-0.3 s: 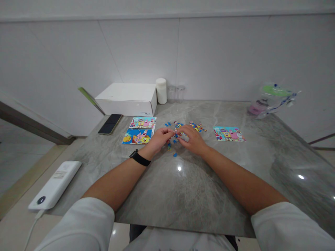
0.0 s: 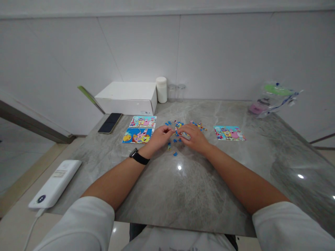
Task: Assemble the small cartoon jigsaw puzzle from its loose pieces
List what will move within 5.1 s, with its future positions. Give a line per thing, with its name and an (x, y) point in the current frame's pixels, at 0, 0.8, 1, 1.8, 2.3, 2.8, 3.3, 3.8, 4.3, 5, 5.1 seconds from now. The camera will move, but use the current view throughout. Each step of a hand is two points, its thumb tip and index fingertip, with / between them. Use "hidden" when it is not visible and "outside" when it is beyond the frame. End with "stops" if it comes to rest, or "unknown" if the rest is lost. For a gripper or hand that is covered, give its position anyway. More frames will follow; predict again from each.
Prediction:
small blue puzzle piece: (175, 132) (176, 140) (176, 139) (176, 140) (176, 140) (177, 140) hidden hidden hidden hidden hidden
left hand: (174, 131)/(173, 134) (172, 141)/(176, 142) (172, 141)/(176, 143) (172, 142)/(177, 144) (173, 142)/(179, 142) (174, 143)/(180, 143) stops
right hand: (179, 137)/(177, 135) (179, 141)/(178, 142) (179, 142)/(178, 142) (183, 140)/(179, 139) (182, 142)/(180, 140) stops

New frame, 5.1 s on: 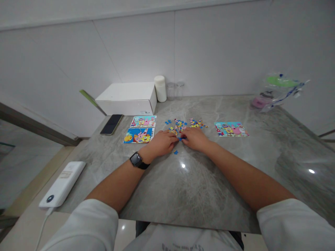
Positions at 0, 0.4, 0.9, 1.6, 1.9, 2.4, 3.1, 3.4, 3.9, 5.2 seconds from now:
left hand: (174, 143)/(179, 142) (175, 145)/(180, 144) (175, 144)/(179, 143) (177, 139)/(177, 141) (177, 139)/(176, 141) (174, 136)/(176, 137) (169, 136)/(174, 136) (167, 136)/(173, 137) (167, 138)/(174, 138) (173, 142)/(184, 141)
right hand: (183, 140)/(182, 139) (183, 140)/(182, 138) (183, 140)/(181, 138) (182, 141)/(180, 139) (183, 140)/(181, 139) (184, 140)/(182, 138) (185, 140)/(183, 138) (187, 139)/(183, 138) (192, 135)/(185, 136) (189, 138)/(184, 139)

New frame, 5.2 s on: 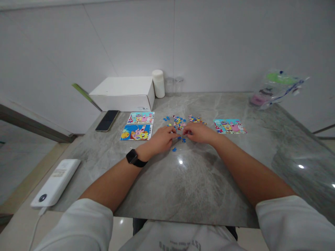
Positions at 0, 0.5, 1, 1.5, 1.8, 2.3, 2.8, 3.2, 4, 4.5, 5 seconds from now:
right hand: (187, 135)/(183, 136) (183, 143)/(182, 137) (185, 141)/(183, 138) (184, 140)/(185, 138) (184, 141)/(184, 137) (184, 141)/(182, 139) (185, 139)/(183, 138) (183, 137)/(182, 135) (181, 137)/(180, 136) (192, 128)/(189, 127) (192, 136)/(190, 134)

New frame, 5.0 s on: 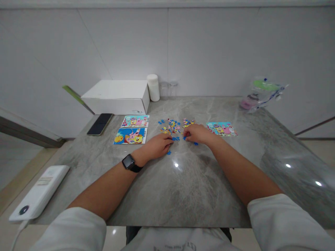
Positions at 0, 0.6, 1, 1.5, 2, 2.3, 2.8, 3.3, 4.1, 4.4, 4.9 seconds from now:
left hand: (170, 145)/(175, 144) (171, 145)/(175, 144) (170, 145)/(175, 144) (171, 145)/(175, 144) (170, 145)/(175, 144) (170, 144)/(174, 144) (169, 143)/(173, 144) (169, 143)/(175, 142) (150, 123)/(151, 117) (153, 127)/(155, 118) (157, 132)/(160, 123)
right hand: (187, 139)/(185, 137) (183, 138)/(181, 137) (183, 138)/(182, 137) (183, 138)/(182, 137) (182, 138)/(181, 138) (181, 139)/(180, 139) (181, 135)/(179, 137) (182, 137)/(180, 137) (182, 136)/(182, 137) (185, 129)/(183, 130) (193, 118)/(192, 113)

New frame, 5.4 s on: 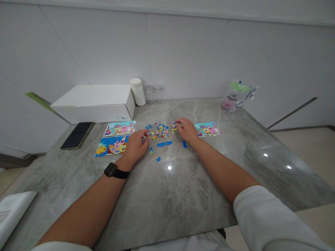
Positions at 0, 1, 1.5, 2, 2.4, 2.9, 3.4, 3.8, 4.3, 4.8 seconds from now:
blue patterned puzzle piece: hidden hidden hidden (159, 125) (157, 124) (173, 130) (174, 132) (173, 134) stops
left hand: (148, 138)/(150, 131) (148, 137)/(151, 129) (147, 137)/(150, 129) (146, 137)/(150, 129) (147, 137)/(151, 130) (149, 139)/(153, 133) (153, 141)/(156, 137) (155, 144)/(159, 143) (153, 146)/(158, 147) (154, 146)/(159, 146)
right hand: (177, 124)/(174, 123) (163, 124)/(162, 124) (162, 125)/(161, 125) (160, 127)/(160, 125) (159, 127)/(157, 125) (174, 132)/(172, 131) (175, 132)/(174, 132) (174, 135)/(173, 134) stops

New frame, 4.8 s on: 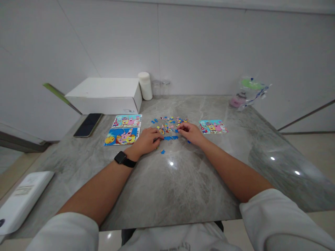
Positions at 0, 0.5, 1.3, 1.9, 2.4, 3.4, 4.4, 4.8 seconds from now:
blue patterned puzzle piece: (177, 130) (176, 132) (164, 132) (165, 133) stops
right hand: (178, 131)/(177, 131) (178, 132)/(176, 132) (165, 134)/(165, 133) stops

